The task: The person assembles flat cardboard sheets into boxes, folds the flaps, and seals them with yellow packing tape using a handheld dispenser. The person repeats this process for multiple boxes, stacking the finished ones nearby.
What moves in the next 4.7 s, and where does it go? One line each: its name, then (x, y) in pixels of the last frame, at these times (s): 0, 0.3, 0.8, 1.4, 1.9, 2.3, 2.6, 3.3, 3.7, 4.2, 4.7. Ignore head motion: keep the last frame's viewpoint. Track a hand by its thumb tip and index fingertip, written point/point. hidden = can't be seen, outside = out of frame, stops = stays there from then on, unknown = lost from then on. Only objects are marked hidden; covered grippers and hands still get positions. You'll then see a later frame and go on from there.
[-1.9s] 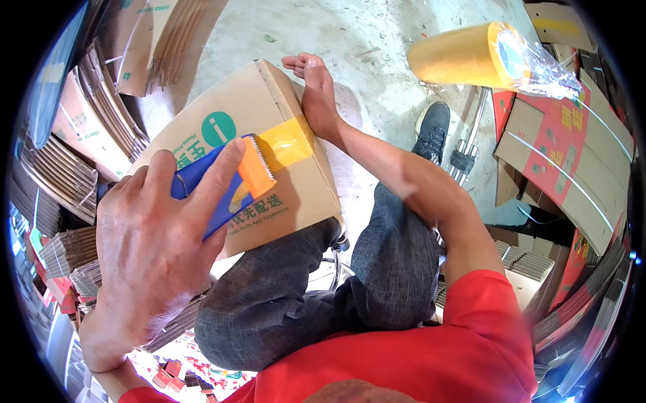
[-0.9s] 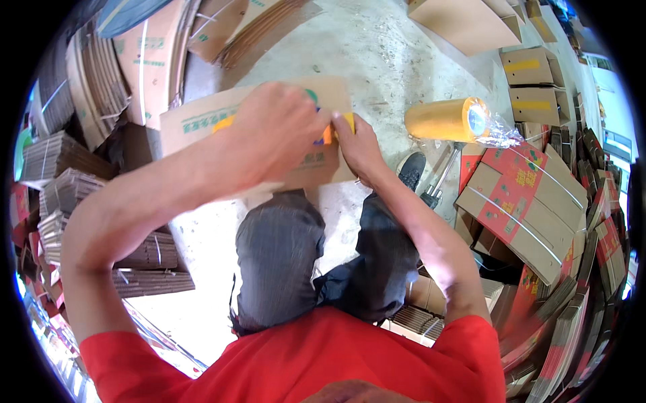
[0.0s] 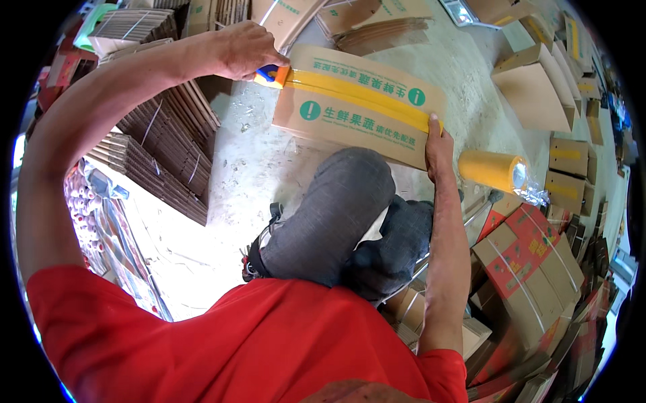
blue and orange tape dispenser with yellow tape: (268, 74) (268, 87) (293, 112) (287, 103) (270, 146) stops
brown cardboard box with green print: (358, 108) (372, 105) (397, 132) (406, 131) (398, 132) (390, 127) (394, 127) (413, 117) (514, 70) hidden hidden
left hand: (255, 73)/(287, 62) (261, 102)/(289, 72) (296, 128)/(314, 105) (309, 126)/(319, 116) (279, 147)/(284, 130) (334, 84)/(339, 74) (325, 93)/(326, 90) (341, 69)/(351, 56) (527, 290)/(564, 311) (523, 132)/(563, 103) (191, 167)/(157, 160)
right hand: (432, 115)/(423, 126) (447, 115)/(435, 121) (477, 135)/(463, 137) (483, 131)/(472, 134) (483, 134)/(469, 135) (485, 136)/(472, 137) (489, 137)/(475, 138) (465, 169)/(458, 164) (426, 199)/(425, 193) (430, 194)/(433, 188) (434, 164)/(419, 166)

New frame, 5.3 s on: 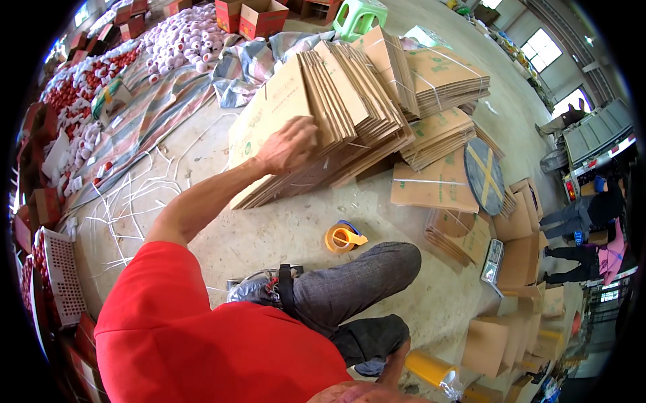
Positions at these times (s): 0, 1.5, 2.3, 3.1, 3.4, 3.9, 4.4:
brown cardboard box with green print: (268, 123) (480, 312) (431, 306) (435, 309) (433, 306) (429, 312) (437, 315)
left hand: (305, 152)/(314, 125) (483, 304)/(488, 294) (439, 335)/(456, 339) (449, 293)/(451, 300) (464, 278)/(473, 264) (468, 276)/(460, 255) (458, 274)/(455, 266)
right hand: (407, 331)/(398, 326) (433, 347)/(442, 347) (439, 379)/(433, 373) (426, 352)/(422, 351) (428, 345)/(422, 343) (434, 349)/(425, 347) (442, 352)/(443, 356)

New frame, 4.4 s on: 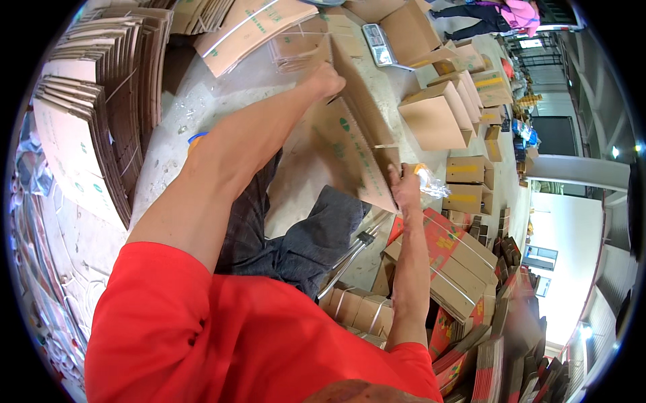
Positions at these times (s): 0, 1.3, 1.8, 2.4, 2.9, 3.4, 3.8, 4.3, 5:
brown cardboard box with green print: (353, 136) (337, 125) (340, 120) (321, 115) (319, 114) (317, 124) (317, 128) (311, 122) (305, 124)
left hand: (342, 81)/(332, 76) (330, 136)/(313, 123) (325, 120)/(321, 104) (289, 104)/(288, 81) (279, 104)/(278, 74) (366, 111)/(354, 105) (336, 137)/(351, 116) (342, 148)/(354, 118) (242, 120)/(237, 104)
right hand: (393, 165)/(398, 167) (375, 137)/(370, 137) (376, 160)/(378, 160) (365, 159)/(365, 157) (356, 154)/(352, 155) (356, 156)/(358, 156) (356, 151)/(363, 152) (365, 151)/(359, 148) (367, 148)/(354, 148)

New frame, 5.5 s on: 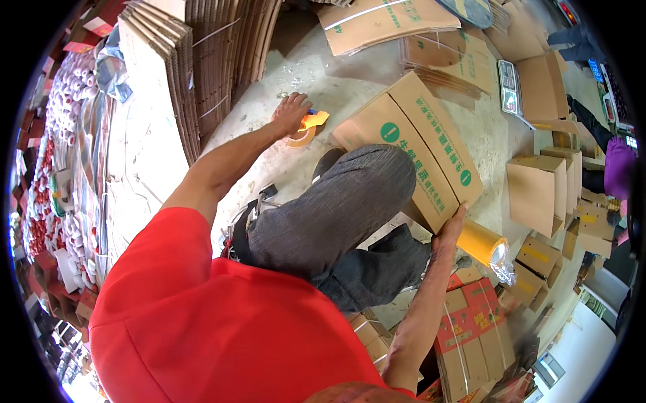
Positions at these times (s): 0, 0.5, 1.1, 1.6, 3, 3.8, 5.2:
blue and orange tape dispenser with yellow tape: (304, 127) (284, 124) (445, 124) (465, 169) (467, 176) (464, 187) (459, 191)
brown cardboard box with green print: (412, 149) (413, 149) (411, 154) (404, 140) (416, 151) (416, 151) (412, 167)
left hand: (303, 120)/(310, 108) (280, 123)/(286, 110) (447, 146)/(440, 104) (454, 191)/(467, 156) (452, 188)/(467, 161) (454, 190)/(476, 190) (452, 188)/(470, 191)
right hand: (466, 203)/(455, 196) (462, 204)/(451, 196) (459, 193)/(453, 186) (456, 189)/(455, 185) (486, 196)/(470, 192) (474, 229)/(466, 224) (420, 189)/(411, 190)

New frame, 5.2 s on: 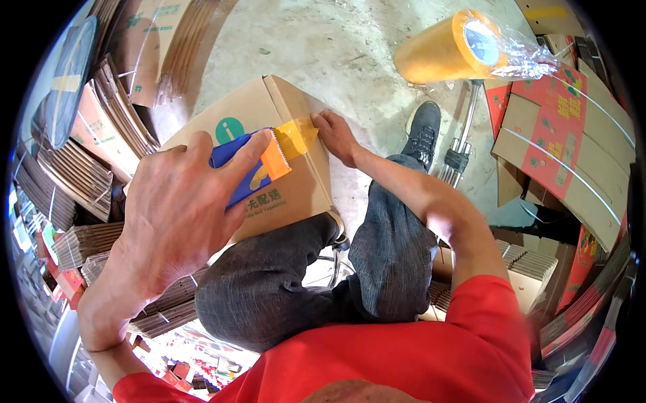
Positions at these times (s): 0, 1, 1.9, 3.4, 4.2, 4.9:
blue and orange tape dispenser with yellow tape: (249, 166) (256, 162) (211, 193) (112, 290) (147, 226) (166, 203)
brown cardboard box with green print: (252, 161) (226, 168) (201, 222) (217, 175) (197, 198) (195, 208)
left hand: (235, 195)/(256, 137) (231, 183)/(243, 145) (216, 174)/(214, 162) (134, 270)/(93, 247) (152, 209)/(154, 183) (157, 181)/(160, 177)
right hand: (318, 113)/(319, 122) (311, 87)/(315, 83) (305, 91)/(312, 102) (379, 60)/(366, 70) (315, 75)/(322, 79) (311, 72)/(320, 80)

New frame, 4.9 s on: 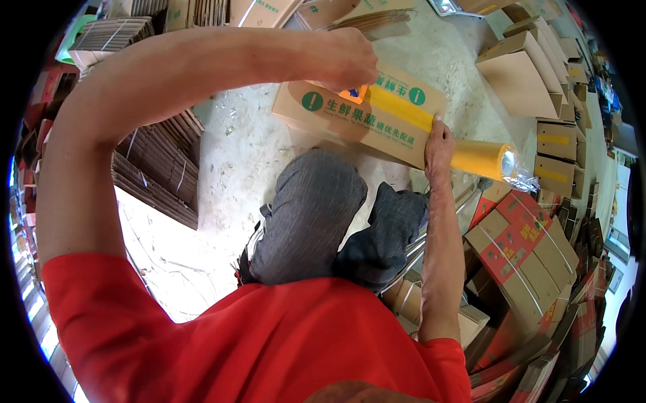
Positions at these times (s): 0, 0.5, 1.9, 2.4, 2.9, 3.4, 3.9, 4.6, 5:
blue and orange tape dispenser with yellow tape: (351, 91) (276, 67) (294, 108) (267, 151) (263, 155) (263, 155) (263, 155) (263, 155) (269, 151)
brown cardboard box with green print: (360, 113) (361, 106) (405, 132) (402, 134) (396, 132) (392, 127) (409, 110) (554, 84) hidden
left hand: (340, 74)/(342, 75) (263, 67)/(287, 51) (300, 117)/(311, 107) (277, 148)/(284, 132) (322, 85)/(324, 78) (318, 108)/(320, 113) (342, 70)/(348, 59) unknown
right hand: (438, 117)/(427, 123) (437, 120)/(430, 126) (477, 130)/(466, 133) (479, 131)/(466, 133) (479, 131)/(466, 131) (482, 134)/(477, 139) (467, 160)/(459, 152) (407, 201)/(422, 194) (386, 179)/(400, 170)

